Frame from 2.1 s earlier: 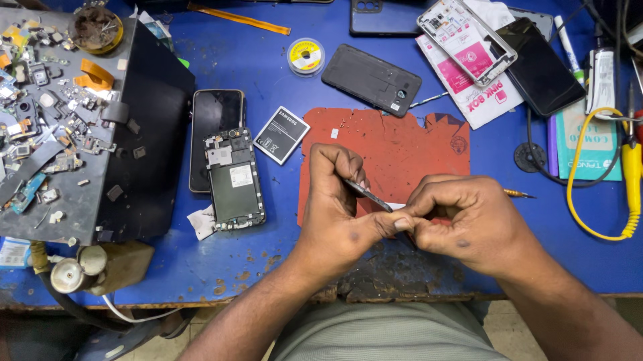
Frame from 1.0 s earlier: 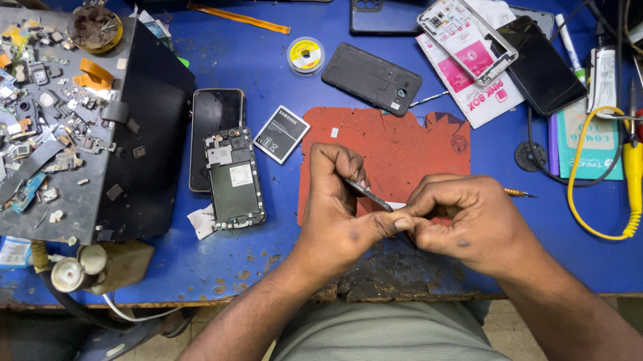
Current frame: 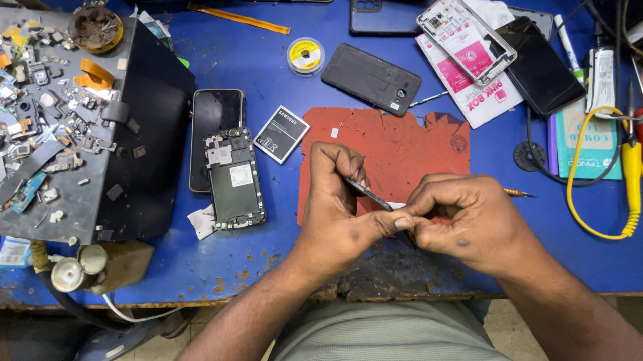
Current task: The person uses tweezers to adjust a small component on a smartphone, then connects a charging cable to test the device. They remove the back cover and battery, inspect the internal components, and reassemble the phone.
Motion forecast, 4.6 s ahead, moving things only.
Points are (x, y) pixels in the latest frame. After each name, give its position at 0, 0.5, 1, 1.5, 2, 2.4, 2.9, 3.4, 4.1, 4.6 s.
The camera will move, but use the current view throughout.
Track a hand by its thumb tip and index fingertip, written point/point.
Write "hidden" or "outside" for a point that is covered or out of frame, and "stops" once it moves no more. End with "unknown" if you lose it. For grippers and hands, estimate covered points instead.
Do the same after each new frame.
gold Samsung smartphone: (380, 203) (383, 207) (388, 209) (392, 215) (398, 217) (409, 211) (416, 202) (356, 146) (339, 121) (379, 76)
white charging cable: (136, 320) (136, 320) (136, 320) (136, 320) (136, 320) (136, 320) (136, 320) (136, 320) (136, 320) (77, 301)
left hand: (406, 219)/(353, 172) (411, 226)/(357, 176) (416, 228)/(362, 178) (421, 234)/(365, 189) (427, 238)/(371, 186) (433, 221)/(375, 176) (399, 181)/(388, 152) (322, 89)/(319, 92) (299, 61)/(304, 53) (246, 314)/(249, 295)
right hand: (415, 227)/(407, 224) (420, 232)/(409, 228) (423, 234)/(413, 230) (428, 240)/(417, 236) (430, 242)/(423, 239) (414, 255)/(417, 219) (423, 235)/(415, 221) (360, 196)/(350, 174) (352, 193)/(340, 145) (378, 146)/(371, 108)

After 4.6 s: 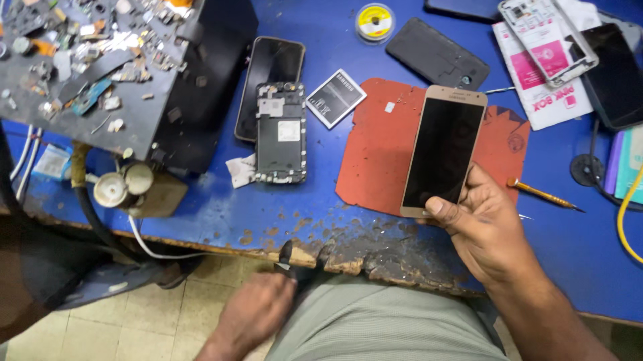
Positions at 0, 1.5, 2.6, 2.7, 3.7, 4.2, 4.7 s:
gold Samsung smartphone: (443, 151) (426, 115) (434, 118) (432, 117) (393, 110) (395, 122) (388, 126)
white charging cable: (166, 257) (210, 240) (208, 237) (206, 238) (312, 232) stops
left hand: (287, 294)/(292, 279) (377, 184)/(372, 193) (376, 178)/(374, 189) (375, 177)/(374, 185) (369, 57)/(377, 53) (382, 70)/(382, 76) (383, 69)/(381, 73)
right hand: (432, 201)/(430, 169) (419, 151)/(412, 134) (393, 164)/(413, 132) (393, 166)/(411, 134) (403, 163)/(393, 135) (403, 166)/(393, 134) (422, 147)/(412, 127)

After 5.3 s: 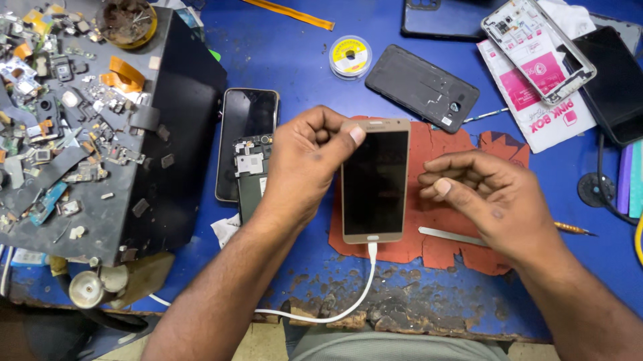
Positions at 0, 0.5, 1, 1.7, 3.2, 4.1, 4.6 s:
gold Samsung smartphone: (375, 182) (396, 216) (386, 198) (369, 175) (363, 157) stops
white charging cable: (309, 319) (309, 319) (309, 319) (309, 319) (309, 301) (309, 306) (309, 306)
metal tweezers: (457, 237) (457, 237) (457, 237) (457, 237) (457, 237) (457, 237) (439, 248)
left hand: (360, 132)/(359, 135) (393, 167)/(389, 169) (375, 149)/(371, 151) (350, 125)/(348, 129) (333, 109)/(331, 112) stops
right hand: (441, 185)/(430, 169) (442, 180)/(437, 174) (447, 172)/(432, 159) (434, 181)/(419, 172) (381, 235)/(371, 226) (424, 200)/(414, 181) (439, 271)/(428, 245)

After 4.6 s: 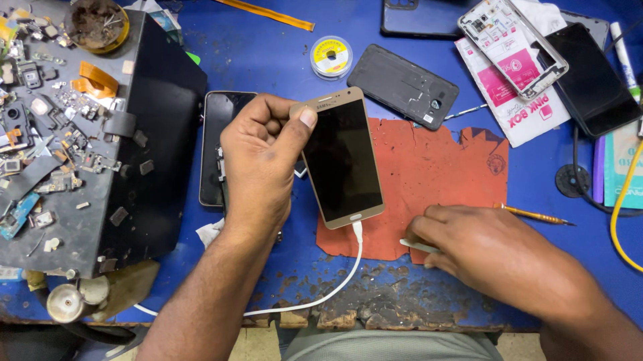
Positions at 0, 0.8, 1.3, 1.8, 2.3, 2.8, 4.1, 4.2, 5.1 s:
gold Samsung smartphone: (341, 158) (345, 162) (353, 170) (352, 170) (352, 171) stops
metal tweezers: (422, 247) (519, 180) (546, 206) stops
left hand: (309, 113)/(307, 116) (315, 117)/(313, 119) (327, 123)/(324, 125) (325, 125)/(325, 127) (326, 125)/(324, 126) (327, 124)/(327, 127) stops
right hand: (424, 269)/(413, 243) (528, 198)/(533, 170) (427, 204)/(435, 195) (424, 204)/(431, 193) (421, 204)/(431, 197) stops

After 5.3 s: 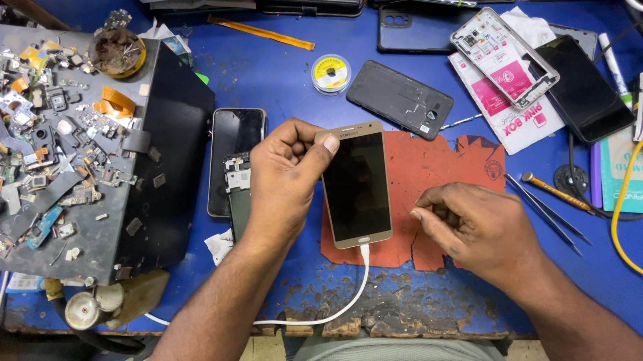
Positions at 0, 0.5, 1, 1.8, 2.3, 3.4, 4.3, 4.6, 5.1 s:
gold Samsung smartphone: (356, 186) (356, 186) (381, 214) (413, 228) (420, 215) (450, 203) (454, 195) (455, 196) (450, 199)
white charging cable: (301, 323) (301, 323) (301, 323) (301, 323) (301, 323) (226, 347) (242, 327) stops
left hand: (332, 141)/(332, 142) (333, 141)/(333, 143) (368, 165)/(364, 167) (409, 207)/(398, 203) (408, 225)/(395, 224) (407, 262)/(407, 268) (419, 259)/(428, 254) (413, 257)/(419, 259) (405, 257)/(408, 224)
right hand: (417, 215)/(427, 205) (419, 215)/(428, 205) (418, 207)/(409, 177) (424, 187)/(421, 171) (435, 176)/(435, 158) (472, 159)/(481, 142) (479, 143)/(471, 138) (484, 144)/(481, 136) (476, 157)/(484, 142)

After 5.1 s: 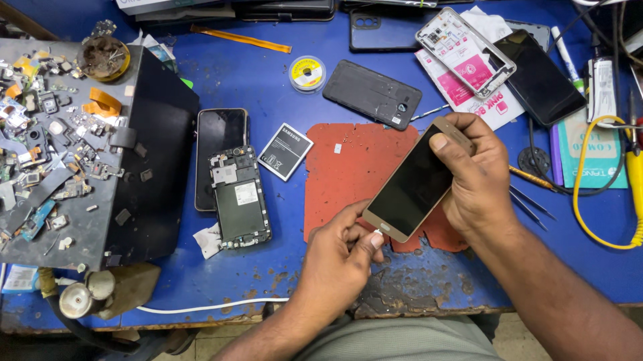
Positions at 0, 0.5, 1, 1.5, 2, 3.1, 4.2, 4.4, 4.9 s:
gold Samsung smartphone: (418, 180) (403, 191) (386, 212) (380, 213) (359, 182) (351, 186) stops
white charging cable: (226, 305) (292, 307) stops
left hand: (379, 237)/(382, 207) (367, 202)/(358, 166) (386, 193)/(378, 172) (375, 192)/(374, 170) (347, 160)/(344, 137) (335, 149)/(335, 144) stops
right hand: (437, 139)/(443, 126) (419, 151)/(425, 134) (388, 178)/(393, 161) (386, 179)/(387, 153) (373, 196)/(363, 182) (366, 199)/(355, 183) stops

